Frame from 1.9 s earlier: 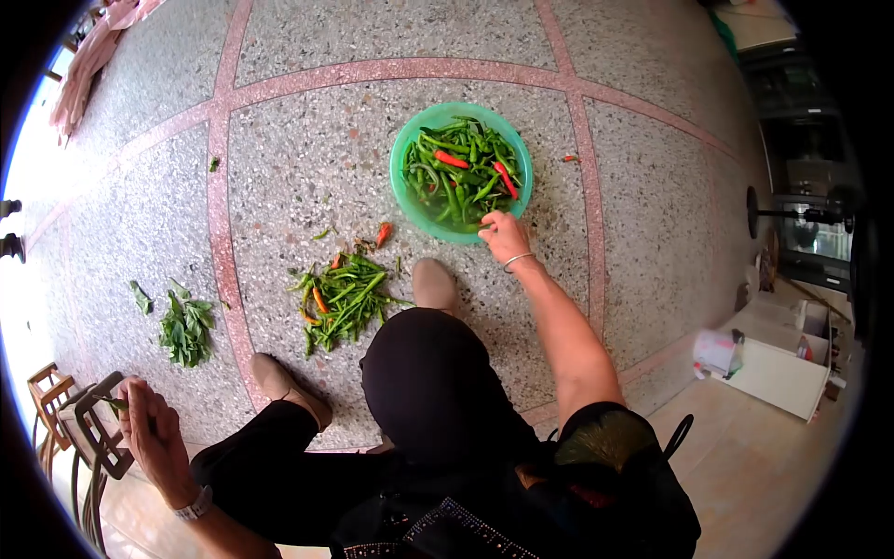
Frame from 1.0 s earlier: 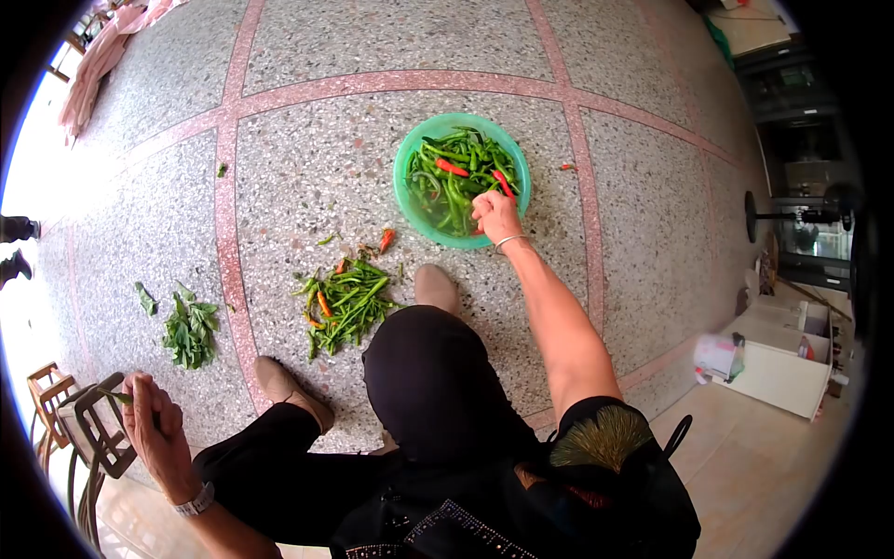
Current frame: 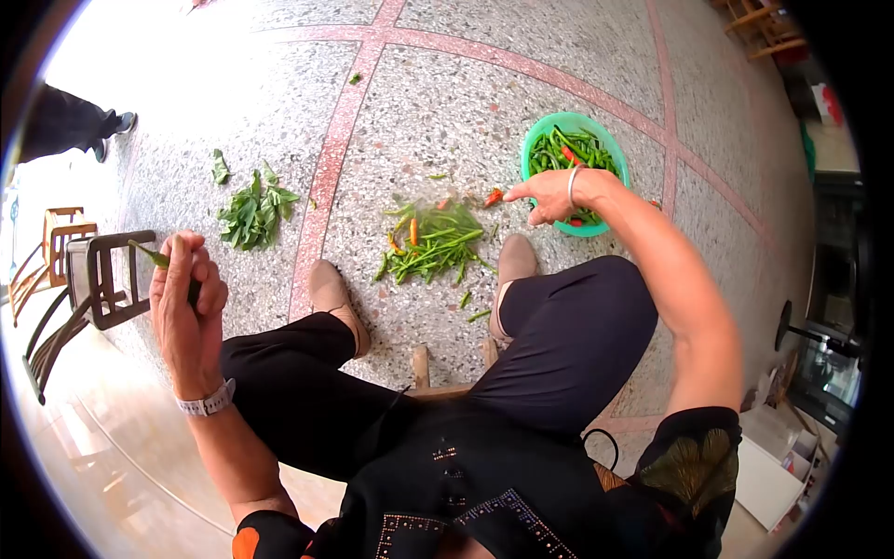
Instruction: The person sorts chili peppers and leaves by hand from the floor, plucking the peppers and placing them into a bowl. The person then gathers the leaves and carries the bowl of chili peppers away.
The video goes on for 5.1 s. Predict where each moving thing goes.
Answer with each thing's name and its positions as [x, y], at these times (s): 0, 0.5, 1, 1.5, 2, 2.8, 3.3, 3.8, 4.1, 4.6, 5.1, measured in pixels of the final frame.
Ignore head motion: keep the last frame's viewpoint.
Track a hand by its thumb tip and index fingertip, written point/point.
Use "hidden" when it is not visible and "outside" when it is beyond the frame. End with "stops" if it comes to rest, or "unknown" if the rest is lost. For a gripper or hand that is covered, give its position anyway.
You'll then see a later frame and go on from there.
green chili pepper: [159, 260] [143, 304] [137, 313] [150, 313] [142, 318] [140, 333] [137, 358] [119, 358] [114, 382] [104, 390] [103, 385]
left hand: [176, 243]/[196, 238] [160, 288]/[166, 278] [142, 297]/[160, 291] [161, 305]/[150, 289] [145, 308]/[149, 296] [143, 320]/[146, 306] [140, 348]/[142, 332] [123, 350]/[125, 333] [116, 374]/[117, 362] [109, 393]/[110, 387] [107, 388]/[107, 383]
right hand: [533, 223]/[506, 205] [522, 202]/[519, 203] [509, 200]/[496, 184] [508, 196]/[500, 182] [535, 198]/[526, 186] [533, 195]/[527, 184] [474, 168]/[483, 156] [468, 171]/[479, 180] [414, 183]/[416, 187] [246, 188]/[244, 178] [225, 198]/[224, 182]

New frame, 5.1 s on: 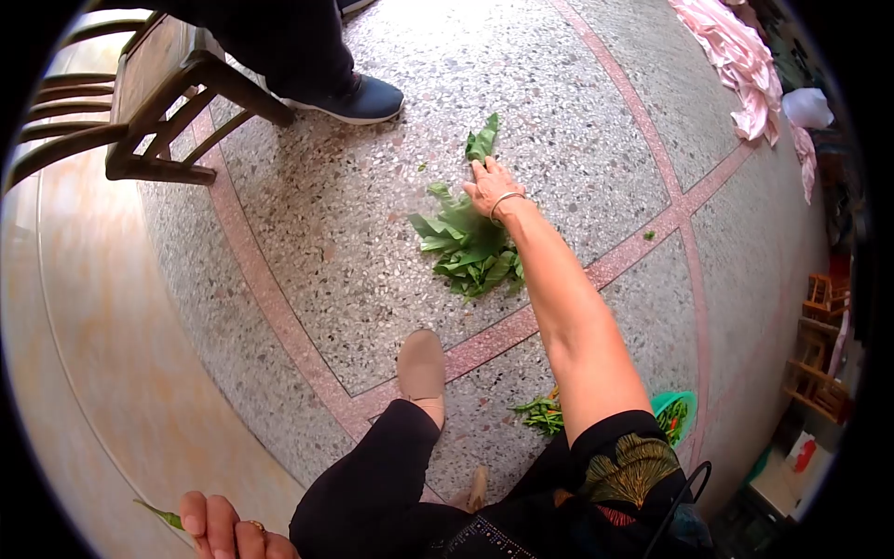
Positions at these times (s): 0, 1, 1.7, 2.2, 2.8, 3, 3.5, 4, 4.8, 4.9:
green chili pepper: [170, 518] [174, 531] outside outside outside outside outside outside outside outside
bunch of green leaves: [469, 247] [477, 244] [488, 240] [493, 248] [573, 238] [609, 261] [697, 400] [657, 408] [511, 303] [506, 307]
left hand: [190, 534]/[194, 529] [201, 555]/[199, 549] outside unknown
right hand: [466, 187]/[475, 162] [511, 226]/[509, 205] [495, 221]/[496, 207] [469, 292]/[487, 239] [574, 236]/[574, 218] [611, 266]/[609, 246] [697, 413]/[700, 393] [664, 429]/[673, 401] [541, 311]/[540, 303] [534, 313]/[532, 309]

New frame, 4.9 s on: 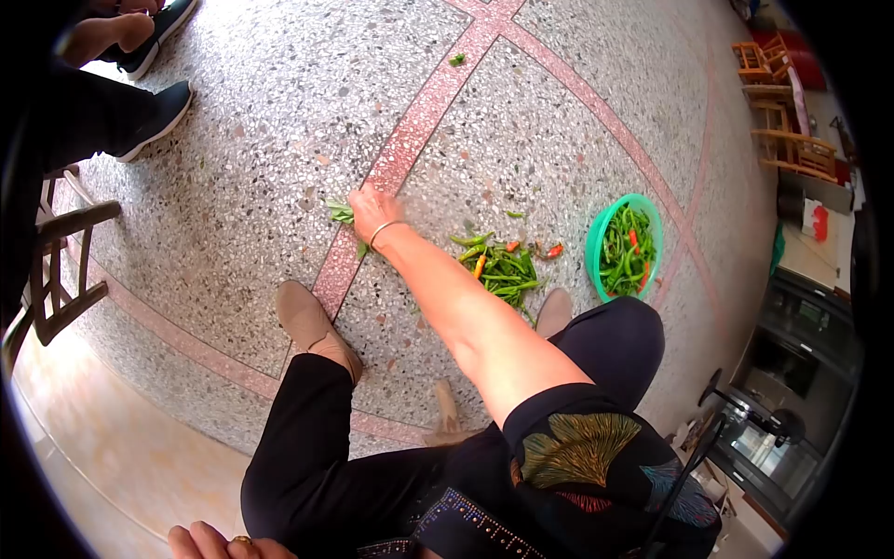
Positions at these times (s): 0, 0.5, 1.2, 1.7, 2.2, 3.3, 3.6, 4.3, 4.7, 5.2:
green chili pepper: outside outside outside outside [440, 524] [409, 529] [438, 547] [544, 402] [566, 357] [582, 318]
bunch of green leaves: [348, 219] [491, 198] [518, 208] [532, 246] [540, 471] [741, 411] [751, 322] [609, 339] [593, 315] [599, 317]
left hand: outside outside outside/[300, 547] [378, 558]/[380, 544] [517, 517]/[488, 498] [453, 522]/[475, 493] [486, 530]/[486, 511] [583, 352]/[571, 351] [591, 306]/[580, 316] [600, 268]/[588, 279]
right hand: [359, 209]/[358, 207] [488, 204]/[489, 198] [507, 207]/[507, 204] [516, 268]/[499, 244] [510, 504]/[478, 468] [741, 421]/[739, 392] [771, 310]/[764, 288] [622, 326]/[610, 329] [618, 295]/[602, 298] [621, 295]/[605, 296]

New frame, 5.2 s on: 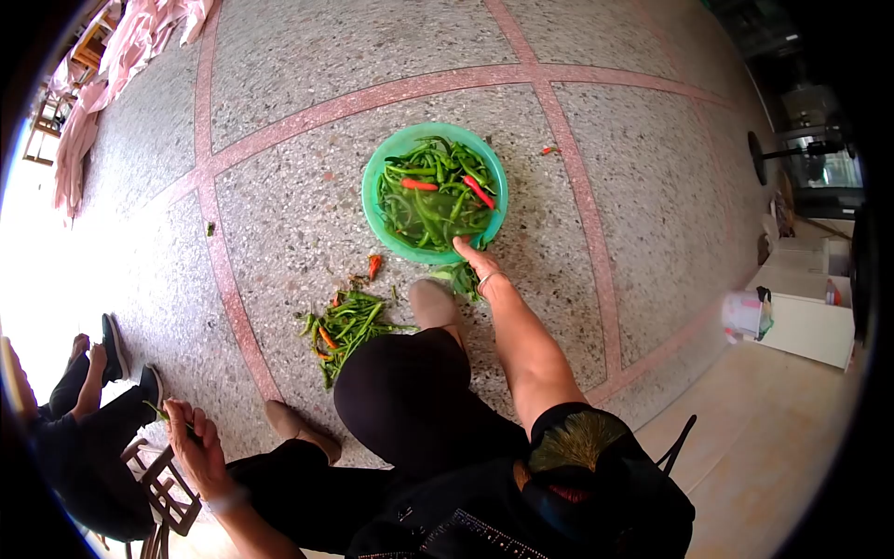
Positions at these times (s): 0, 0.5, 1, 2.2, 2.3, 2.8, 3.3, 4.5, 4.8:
green plastic bowl of chili peppers: [434, 193] [434, 192] [434, 192] [434, 192] [434, 192] [434, 192] [434, 192] [434, 190] [397, 193]
green chili pepper: [179, 425] [184, 399] [197, 387] [337, 325] [338, 330] [339, 327] [313, 342] [180, 424] [161, 451]
bunch of green leaves: [461, 277] [543, 221] [533, 185] [427, 320] [421, 322] [390, 310] [422, 236] [474, 263] [455, 269]
small red chili pepper: [548, 150] [548, 150] [551, 154] [386, 300] [388, 292] [389, 285] [391, 197] [391, 197] [373, 197]
left hand: [165, 405]/[177, 405] [176, 378]/[184, 382] [188, 361]/[196, 370] [359, 319]/[369, 316] [361, 323]/[369, 319] [361, 317]/[366, 313] [329, 330]/[338, 324] [191, 409]/[197, 399] [169, 432]/[177, 431]
right hand: [456, 241]/[459, 248] [543, 212]/[546, 201] [542, 180]/[545, 157] [416, 338]/[386, 324] [409, 338]/[383, 324] [375, 332]/[361, 305] [408, 235]/[407, 225] [467, 233]/[466, 238] [442, 237]/[443, 243]

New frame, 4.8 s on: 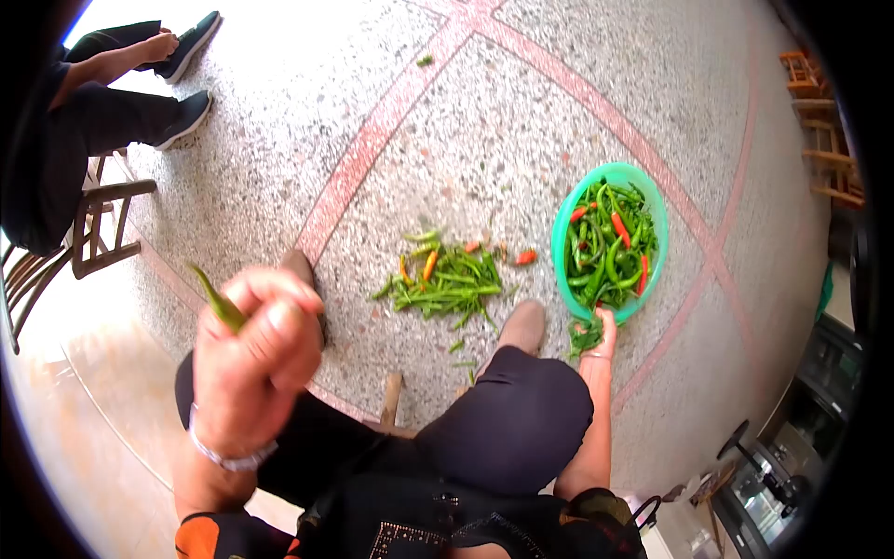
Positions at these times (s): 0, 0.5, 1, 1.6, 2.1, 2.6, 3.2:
green plastic bowl of chili peppers: [609, 243] [496, 119] [406, 193] hidden hidden hidden hidden
green chili pepper: [225, 309] [243, 173] [249, 274] hidden hidden hidden hidden
bunch of green leaves: [585, 334] [545, 232] [537, 422] hidden hidden hidden hidden
small red chili pepper: [580, 214] [439, 144] [324, 273] hidden hidden hidden hidden
left hand: [289, 297]/[299, 298] [283, 151]/[301, 160] [269, 256]/[275, 264] unknown
right hand: [602, 306]/[597, 309] [542, 187]/[544, 191] [535, 335]/[536, 317] unknown

